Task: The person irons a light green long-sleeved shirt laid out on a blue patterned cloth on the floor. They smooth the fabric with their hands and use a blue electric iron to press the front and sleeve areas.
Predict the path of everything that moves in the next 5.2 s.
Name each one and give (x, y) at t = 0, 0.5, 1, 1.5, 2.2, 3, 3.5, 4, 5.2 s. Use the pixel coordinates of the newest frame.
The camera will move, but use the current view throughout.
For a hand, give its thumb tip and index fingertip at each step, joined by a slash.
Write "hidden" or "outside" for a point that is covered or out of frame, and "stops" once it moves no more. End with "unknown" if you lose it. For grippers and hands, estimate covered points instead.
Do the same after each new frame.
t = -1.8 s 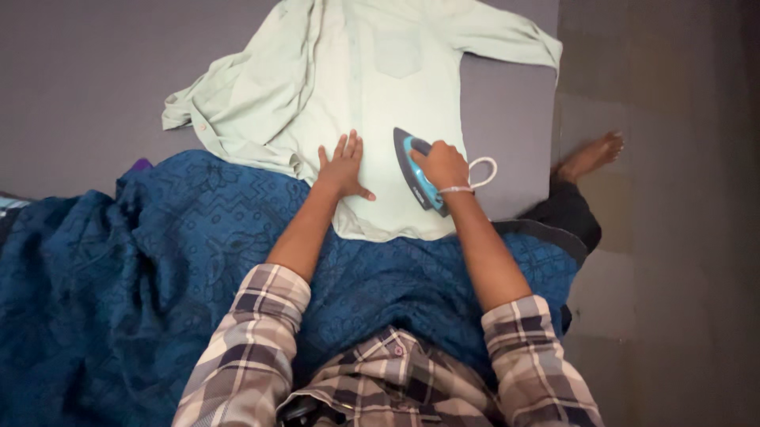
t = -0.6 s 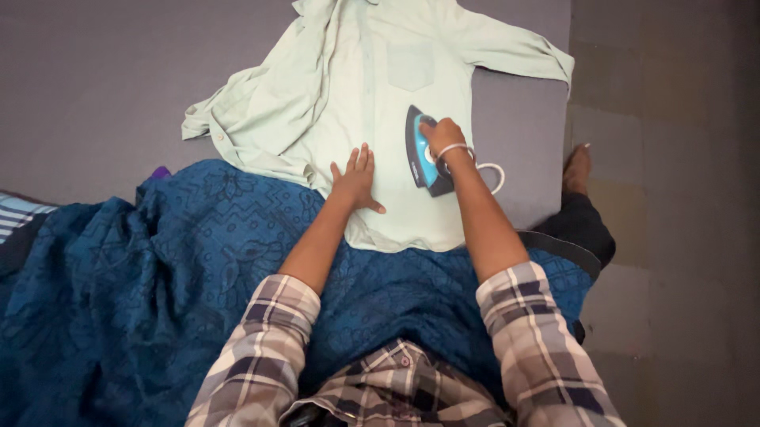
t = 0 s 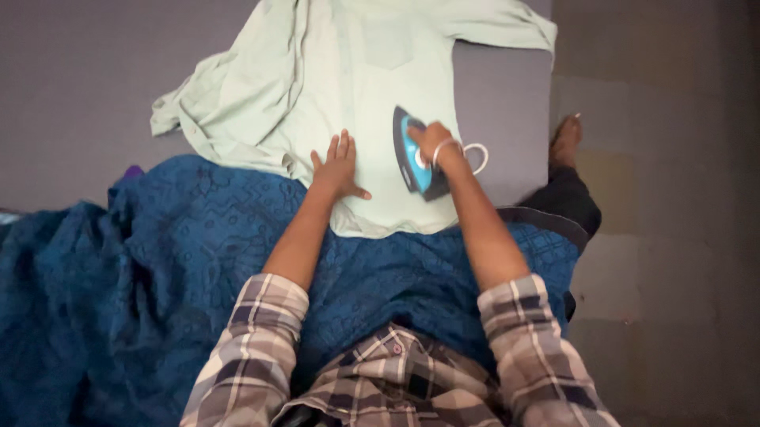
blue electric iron: (417, 154) (427, 150) (427, 114) (433, 78) (431, 110) (444, 82) (439, 129) (431, 126) (426, 58)
right hand: (408, 129)/(423, 152) (422, 124)/(430, 148) (425, 78)/(430, 100) (438, 37)/(438, 57) (434, 74)/(435, 95) (448, 46)/(450, 69) (434, 102)/(448, 125) (422, 103)/(442, 113) (417, 26)/(440, 41)

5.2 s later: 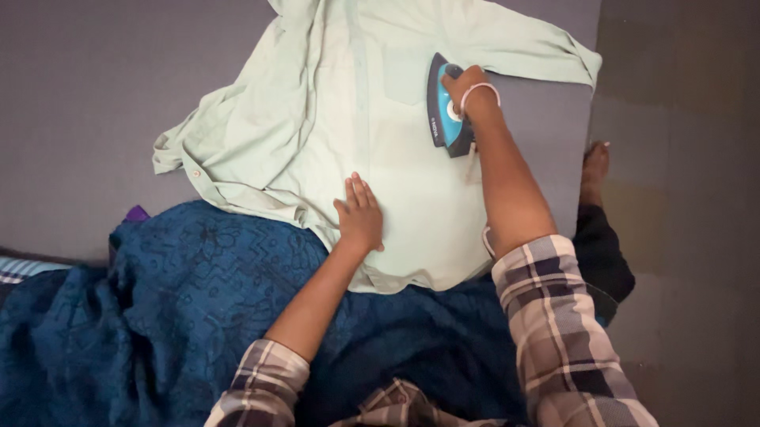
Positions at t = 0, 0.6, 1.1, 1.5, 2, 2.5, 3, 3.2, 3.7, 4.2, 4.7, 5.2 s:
blue electric iron: (449, 107) (451, 169) (447, 177) (436, 135) (434, 96) (429, 142) (427, 166) (423, 159) (408, 113) (405, 98) (407, 139) (411, 174)
left hand: (380, 251)/(361, 184) (382, 258)/(363, 190) (387, 237)/(366, 170) stops
right hand: (441, 77)/(463, 91) (441, 144)/(462, 157) (438, 155)/(459, 162) (426, 109)/(452, 117) (423, 68)/(444, 81) (419, 118)/(440, 133) (415, 146)/(438, 154) (411, 137)/(434, 142) (398, 86)/(420, 96) (394, 69)/(415, 80) (394, 117)/(417, 122) (401, 155)/(420, 163)

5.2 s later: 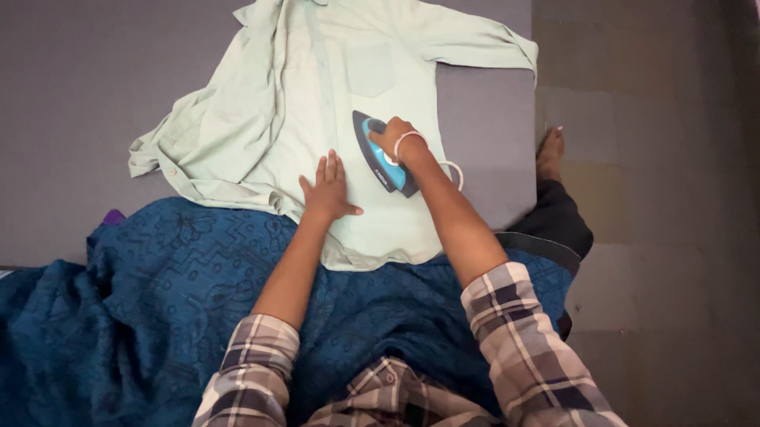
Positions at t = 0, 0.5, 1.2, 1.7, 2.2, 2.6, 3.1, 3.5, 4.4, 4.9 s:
blue electric iron: (382, 154) (370, 137) (353, 90) (347, 72) (357, 113) (368, 154) (372, 183) (364, 164) (357, 95) (363, 128)
left hand: (360, 218)/(336, 157) (356, 217)/(333, 156) (362, 224)/(336, 160) (360, 223)/(334, 157) (362, 221)/(337, 156) (354, 224)/(343, 167) (353, 228)/(345, 171) (351, 228)/(344, 169) (354, 198)/(349, 170) (351, 220)/(345, 166)
right hand: (370, 136)/(390, 143) (355, 115)/(376, 120) (337, 62)/(358, 70) (333, 43)/(352, 52) (344, 87)/(362, 92) (355, 130)/(372, 135) (360, 163)/(376, 169) (352, 142)/(369, 149) (344, 64)/(360, 78) (350, 105)/(367, 115)

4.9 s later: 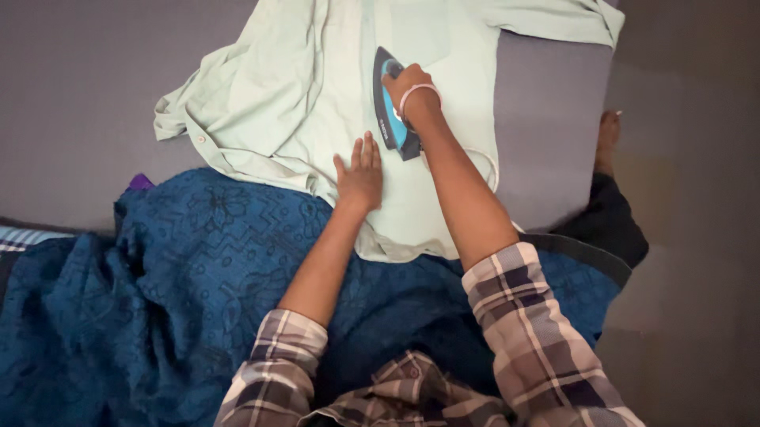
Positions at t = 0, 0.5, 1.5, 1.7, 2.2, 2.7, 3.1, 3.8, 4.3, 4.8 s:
blue electric iron: (394, 104) (402, 168) (393, 109) (393, 88) (394, 83) (397, 137) (405, 169) (406, 196) (405, 169) (406, 116)
left hand: (373, 201)/(372, 143) (377, 213)/(375, 147) (374, 177)/(374, 147) (377, 183)/(375, 152) (376, 179)/(376, 149) (378, 214)/(377, 151) (381, 215)/(380, 152) (387, 212)/(380, 152) (391, 204)/(380, 152) (398, 205)/(384, 150)
right hand: (383, 78)/(400, 90) (391, 145)/(410, 155) (382, 80)/(400, 95) (382, 58)/(397, 75) (383, 52)/(398, 69) (386, 112)/(403, 120) (395, 147)/(411, 156) (395, 177)/(412, 186) (394, 146)/(412, 158) (394, 87)/(411, 106)

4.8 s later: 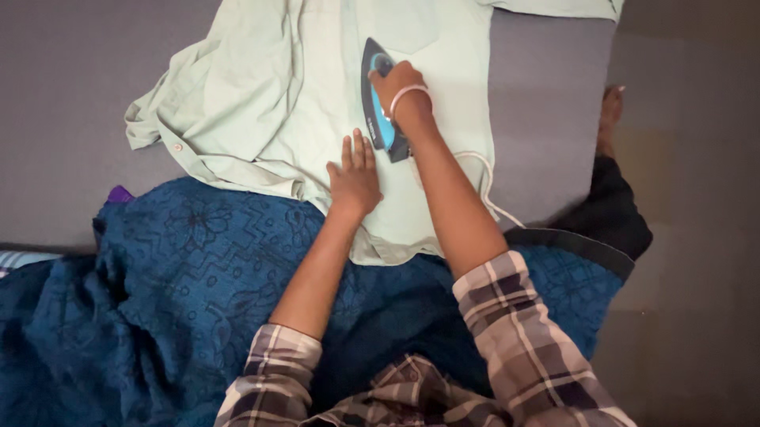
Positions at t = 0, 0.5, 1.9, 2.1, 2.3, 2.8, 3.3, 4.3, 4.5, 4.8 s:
blue electric iron: (384, 102) (382, 97) (408, 164) (407, 149) (407, 126) (416, 136) (432, 177) (432, 128) (433, 109) (435, 89)
left hand: (380, 196)/(364, 138) (378, 194)/(361, 136) (373, 195)/(368, 140) (371, 198)/(367, 140) (370, 198)/(367, 140) (373, 197)/(368, 138) (373, 196)/(369, 140) (365, 184)/(367, 139) (365, 189)/(364, 142) (365, 181)/(363, 137)
right hand: (370, 71)/(389, 90) (369, 67)/(386, 85) (395, 138)/(411, 159) (395, 122)/(412, 143) (397, 96)/(411, 115) (406, 112)/(424, 121) (422, 154)/(441, 165) (424, 102)/(442, 118) (427, 80)/(445, 94) (429, 57)/(448, 70)

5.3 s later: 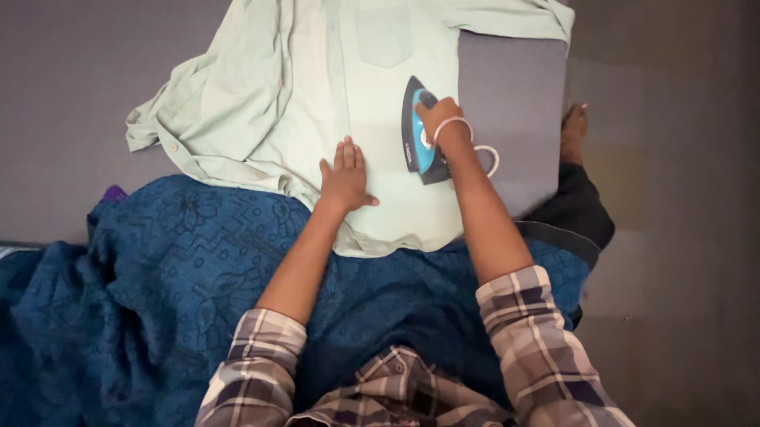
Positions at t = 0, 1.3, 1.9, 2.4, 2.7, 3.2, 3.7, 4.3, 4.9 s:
blue electric iron: (423, 132) (437, 138) (452, 90) (456, 144) (464, 175) (467, 199) (459, 155) (465, 74) (468, 104)
right hand: (415, 104)/(431, 124) (432, 111)/(451, 123) (441, 57)/(463, 62) (443, 122)/(466, 133) (453, 157)/(476, 169) (459, 181)/(482, 185) (448, 135)/(471, 141) (458, 43)/(480, 52) (458, 84)/(485, 80)

